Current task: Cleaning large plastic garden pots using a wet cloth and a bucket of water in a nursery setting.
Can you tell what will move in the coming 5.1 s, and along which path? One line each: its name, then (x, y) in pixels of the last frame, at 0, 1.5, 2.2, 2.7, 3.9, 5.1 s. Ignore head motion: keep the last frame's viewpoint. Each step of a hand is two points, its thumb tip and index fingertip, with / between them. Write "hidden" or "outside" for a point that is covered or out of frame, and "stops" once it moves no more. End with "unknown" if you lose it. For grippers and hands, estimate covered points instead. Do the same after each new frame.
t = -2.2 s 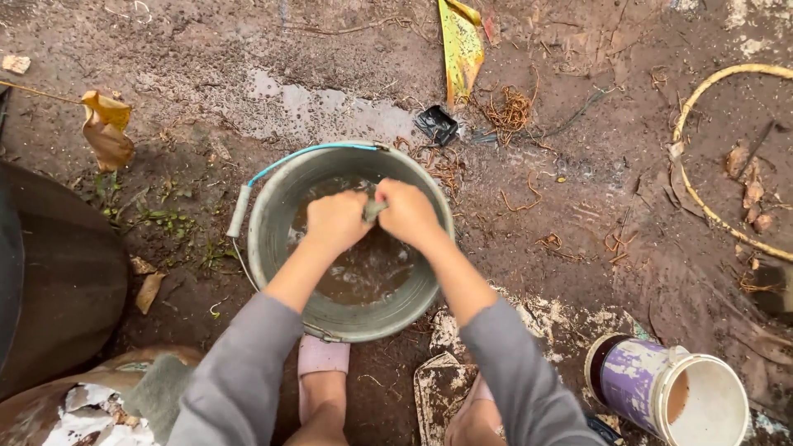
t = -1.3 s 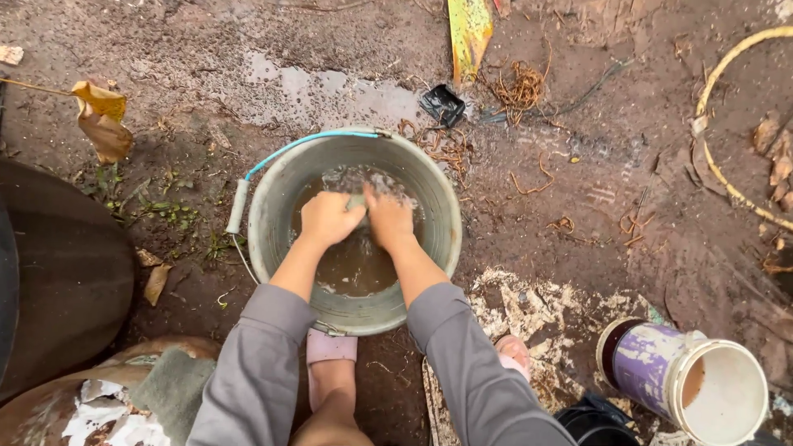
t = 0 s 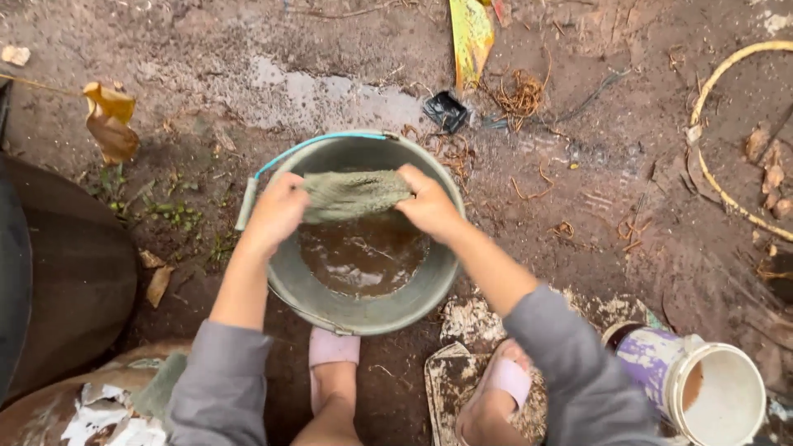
light green fuzzy cloth: (354, 195) (405, 207) (414, 238) (430, 238) (706, 368) outside
dark green smooth cloth: (161, 387) (161, 387) (161, 387) (161, 387) (161, 387) (316, 351)
left hand: (308, 202)/(307, 187) (397, 227)/(396, 202) (416, 245)/(404, 243) (421, 215)/(420, 219) outside outside
right hand: (401, 209)/(390, 184) (418, 225)/(411, 173) (416, 246)/(414, 223) (419, 263)/(419, 254) (742, 385)/(701, 342) outside

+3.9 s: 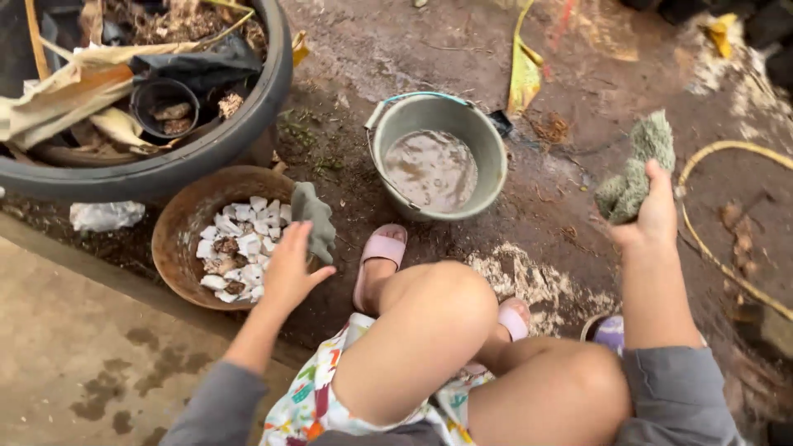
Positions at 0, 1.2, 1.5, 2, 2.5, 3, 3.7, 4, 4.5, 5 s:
light green fuzzy cloth: (636, 171) (620, 230) (710, 246) (693, 244) outside (653, 428) stops
dark green smooth cloth: (313, 221) (486, 79) (623, 201) (569, 167) (496, 145) (584, 184) (578, 162) (614, 168) (600, 165) (485, 134)
left hand: (327, 264)/(305, 225) (515, 74)/(528, 52) (697, 145)/(665, 130) (570, 153)/(582, 103) (525, 108)/(539, 105) (588, 179)/(614, 134) (567, 137)/(564, 112) (539, 119)/(540, 107) (533, 85)/(526, 92) (469, 90)/(469, 90)
right hand: (647, 159)/(635, 159) (613, 239)/(628, 226) (704, 242)/(690, 214) (713, 232)/(703, 231) outside (643, 304)/(664, 283) (689, 149)/(692, 148) (765, 178)/(792, 172) (750, 180)/(742, 195) (536, 128)/(538, 125)

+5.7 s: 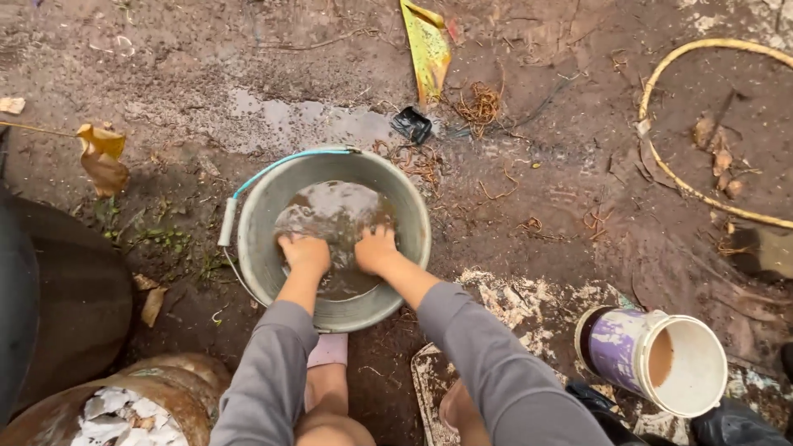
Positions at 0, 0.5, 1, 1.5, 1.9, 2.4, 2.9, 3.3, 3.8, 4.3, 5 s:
dark green smooth cloth: (339, 235) (342, 202) (339, 226) (336, 224) (333, 222) (341, 240) (337, 233) (334, 226) (340, 211) (344, 230) (373, 217)
left hand: (319, 256)/(318, 254) (312, 218)/(303, 217) (315, 220)/(310, 224) (321, 246)/(317, 245) (315, 227)/(319, 217) (331, 235)/(332, 235) (324, 231)/(326, 232) (334, 234)/(330, 225) (330, 221)/(326, 210) (341, 245)/(341, 213) (335, 258)/(324, 211)
right hand: (361, 255)/(365, 251) (371, 201)/(376, 195) (367, 247)/(363, 223) (369, 242)/(362, 238) (353, 223)/(348, 212) (366, 234)/(367, 237) (360, 238)/(361, 241) (333, 217)/(341, 219) (349, 220)/(359, 221) (342, 222)/(346, 222) (380, 237)/(370, 200)

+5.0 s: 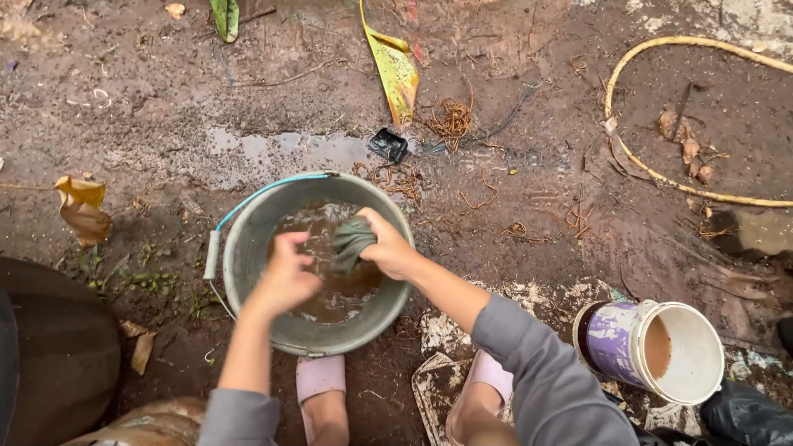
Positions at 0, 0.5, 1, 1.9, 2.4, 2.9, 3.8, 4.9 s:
dark green smooth cloth: (353, 242) (345, 261) (357, 273) (360, 275) (376, 255) outside outside (627, 364)
left hand: (319, 287)/(304, 241) (368, 276)/(352, 276) (357, 273)/(350, 274) (365, 289)/(353, 274) (351, 287)/(344, 250) (349, 322)/(339, 305) (621, 428)/(620, 346) (605, 328)/(595, 334)
right hand: (363, 260)/(348, 226) (356, 257)/(330, 240) (364, 269)/(366, 267) (363, 272)/(364, 264) (401, 269)/(403, 255) outside outside (599, 406)/(584, 387)

